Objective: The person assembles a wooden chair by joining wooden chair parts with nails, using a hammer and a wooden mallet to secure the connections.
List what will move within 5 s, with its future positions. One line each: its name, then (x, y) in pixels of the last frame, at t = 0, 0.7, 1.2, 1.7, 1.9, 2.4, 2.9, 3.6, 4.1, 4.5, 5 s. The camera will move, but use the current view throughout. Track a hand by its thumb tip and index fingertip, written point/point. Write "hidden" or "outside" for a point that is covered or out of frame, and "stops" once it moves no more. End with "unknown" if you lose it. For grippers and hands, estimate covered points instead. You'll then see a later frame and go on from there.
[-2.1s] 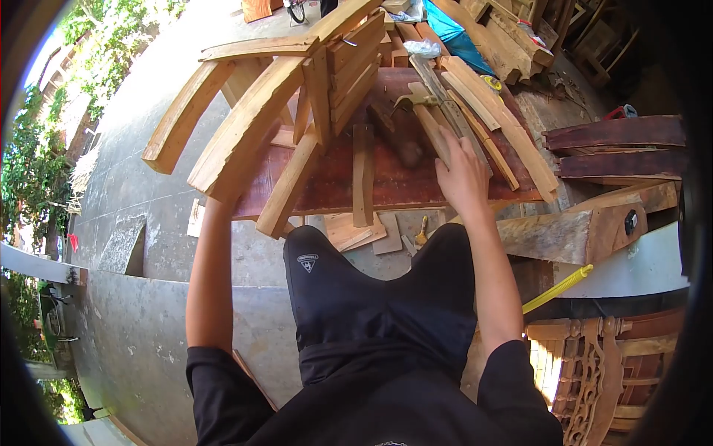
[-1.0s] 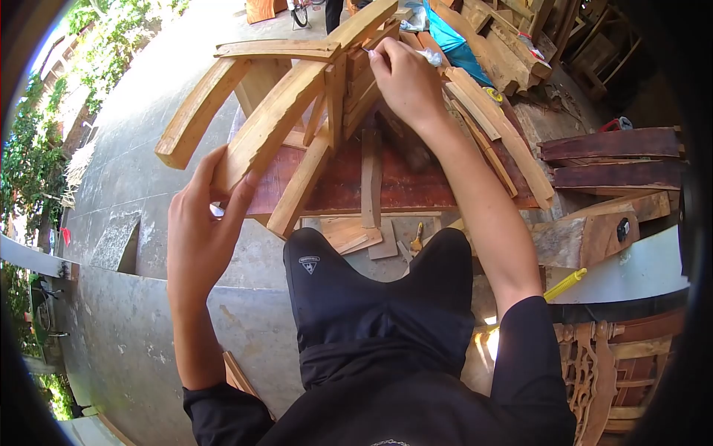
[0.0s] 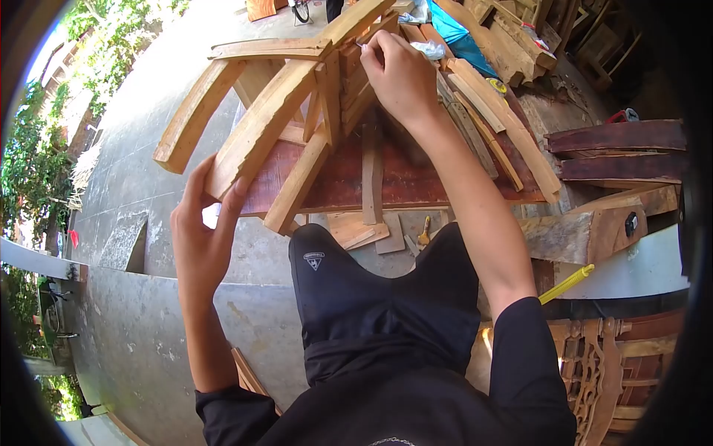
small wooden chair: (295, 87) (261, 88) (262, 104) (250, 106) (250, 109) (277, 68) (286, 81) (306, 60) (297, 68) (297, 75) (297, 75)
left hand: (240, 187)/(221, 162) (217, 170)/(209, 150) (212, 103)/(204, 116) (193, 122)/(194, 127) (190, 118)/(189, 126) (255, 142)/(237, 142) (265, 161)/(241, 153) (286, 178)/(258, 163) stops
right hand: (368, 51)/(379, 58) (357, 64)/(360, 72) (234, 120)/(244, 116) (240, 143)/(260, 127) (250, 125)/(260, 89) (317, 151)/(322, 102) (325, 161)/(339, 128) (297, 161)/(322, 162) (312, 47)/(314, 49) (320, 47)/(329, 53) (273, 35)/(289, 30)

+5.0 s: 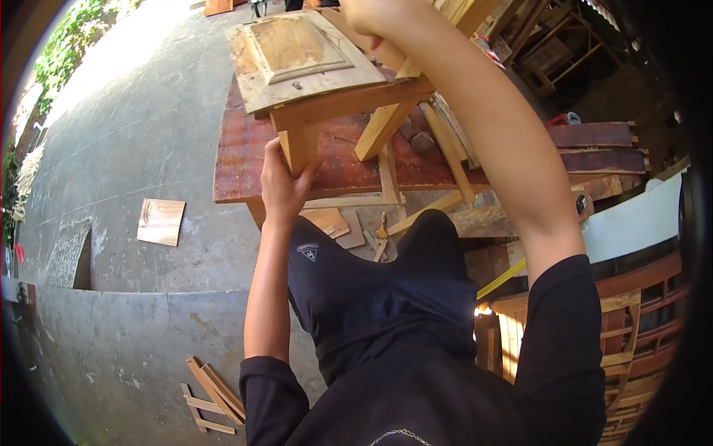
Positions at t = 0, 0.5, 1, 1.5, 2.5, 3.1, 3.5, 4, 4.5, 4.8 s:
small wooden chair: (351, 54) (352, 66) (356, 57) (380, 58) (373, 56) (384, 49) (396, 57) (397, 57) (387, 60) (375, 74)
claw hammer with wooden handle: (442, 139) (443, 134) (464, 109) (501, 67) (465, 21) (490, 157) (452, 179) (448, 182) (455, 177) (455, 107)
left hand: (319, 156)/(288, 139) (316, 157)/(287, 141) (329, 160)/(300, 150) (366, 159)/(331, 156) (367, 160)/(330, 157) (268, 125)/(291, 116) (289, 73)/(289, 96) (295, 65)/(295, 70) (298, 80)/(305, 97) (297, 91)/(302, 91)
right hand: (345, 10)/(353, 11) (454, 178)/(472, 164) (472, 154)/(467, 161) (528, 171)/(520, 161) (508, 90)/(505, 55) (504, 213)/(516, 188) (477, 229)/(486, 208) (473, 231)/(478, 211) (474, 242)/(480, 215) (516, 210)/(521, 162)

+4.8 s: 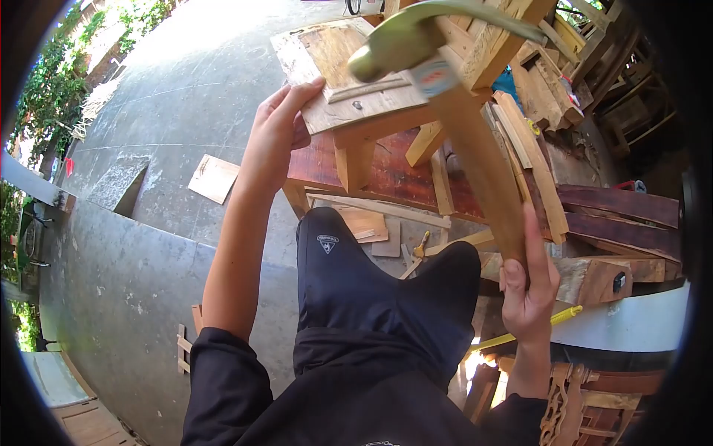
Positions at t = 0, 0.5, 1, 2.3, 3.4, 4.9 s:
small wooden chair: (396, 80) (386, 53) (399, 59) (394, 62) (412, 77) (403, 66)
claw hammer with wooden handle: (459, 123) (427, 130) (583, 84) (484, 103) (517, 204) (477, 147)
left hand: (306, 88)/(319, 88) (312, 88)/(326, 92) (312, 85)/(327, 89) (312, 79)/(326, 90) (291, 84)/(310, 82) (363, 147)/(359, 142)
right hand: (509, 260)/(528, 203) (512, 268)/(530, 200) (572, 261)/(597, 192) (525, 253)/(548, 190) (511, 281)/(523, 260) (417, 123)/(450, 106)

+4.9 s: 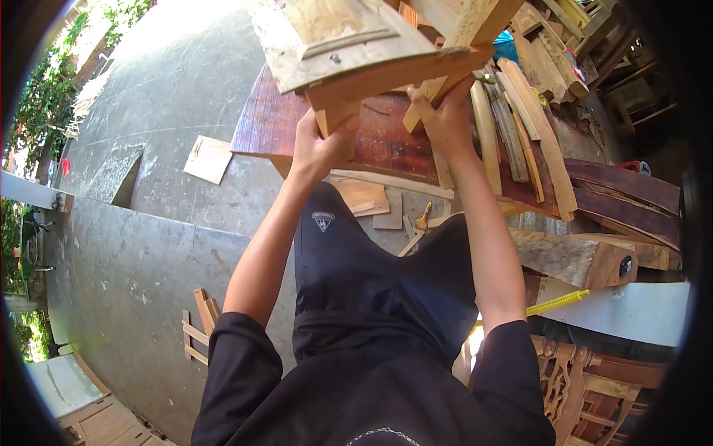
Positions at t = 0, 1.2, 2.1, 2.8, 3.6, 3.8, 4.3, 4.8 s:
small wooden chair: (396, 28) (363, 43) (363, 16) (383, 20) (384, 26) (387, 25) (383, 19) (397, 13)
left hand: (353, 117)/(348, 112) (328, 75)/(338, 85) (317, 75)/(323, 82) (339, 115)/(336, 109) (334, 93)/(316, 69) (345, 94)/(324, 69) (303, 116)/(282, 77) (305, 58)/(293, 40)
right hand: (414, 89)/(450, 71) (403, 72)/(443, 45) (402, 74)/(438, 45) (406, 92)/(448, 67) (409, 93)/(450, 64) (412, 92)/(452, 66) (428, 107)/(489, 83) (434, 81)/(451, 62)

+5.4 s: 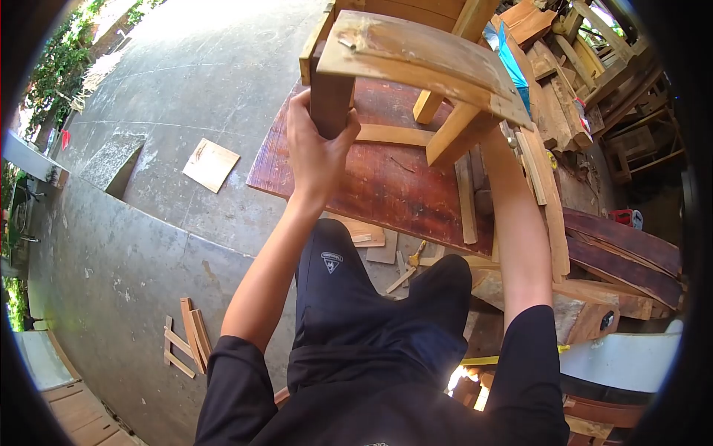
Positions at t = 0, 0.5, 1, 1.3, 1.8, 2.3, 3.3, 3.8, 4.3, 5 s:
small wooden chair: (412, 50) (407, 62) (418, 61) (417, 69) (411, 93) (400, 97) (402, 106) (413, 58) (406, 62) (421, 55)
left hand: (351, 116)/(321, 96) (347, 143)/(326, 126) (343, 139)/(332, 139) (344, 141)/(331, 139) (344, 141)/(330, 140) (345, 148)/(329, 134) (341, 147)/(327, 138) (337, 140)/(325, 140) (333, 142)/(318, 137) (342, 147)/(317, 134)
right hand: (447, 87)/(451, 61) (461, 167)/(471, 140) (437, 178)/(465, 151) (434, 179)/(465, 147) (431, 177)/(462, 151) (424, 170)/(448, 149) (420, 171)/(442, 152) (461, 195)/(486, 167) (487, 203)/(502, 190) (471, 193)/(498, 185)

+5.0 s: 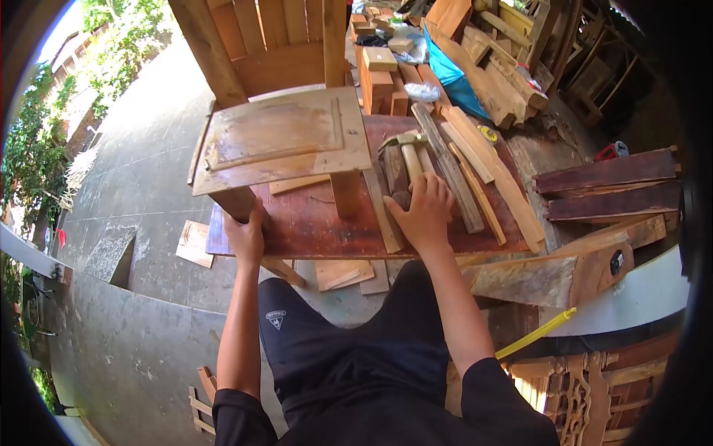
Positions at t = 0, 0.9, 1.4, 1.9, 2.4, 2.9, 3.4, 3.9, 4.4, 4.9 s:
claw hammer with wooden handle: (413, 165) (413, 165) (413, 165) (413, 165) (413, 165) (413, 165) (413, 165) (414, 162) (414, 171) (437, 128)
left hand: (259, 202)/(241, 196) (365, 203)/(344, 189) (362, 201)/(333, 178) (360, 203)/(332, 178) (353, 233)/(334, 213) (367, 187)/(335, 114) (358, 173)/(335, 117) (360, 170)/(334, 120) unknown
right hand: (389, 200)/(416, 182) (391, 202)/(417, 185) (392, 201)/(417, 187) (391, 201)/(416, 187) (391, 203)/(417, 185) (391, 202)/(418, 184) (393, 195)/(418, 184) (412, 186)/(416, 171) (408, 182)/(426, 163) (435, 141)/(437, 134)

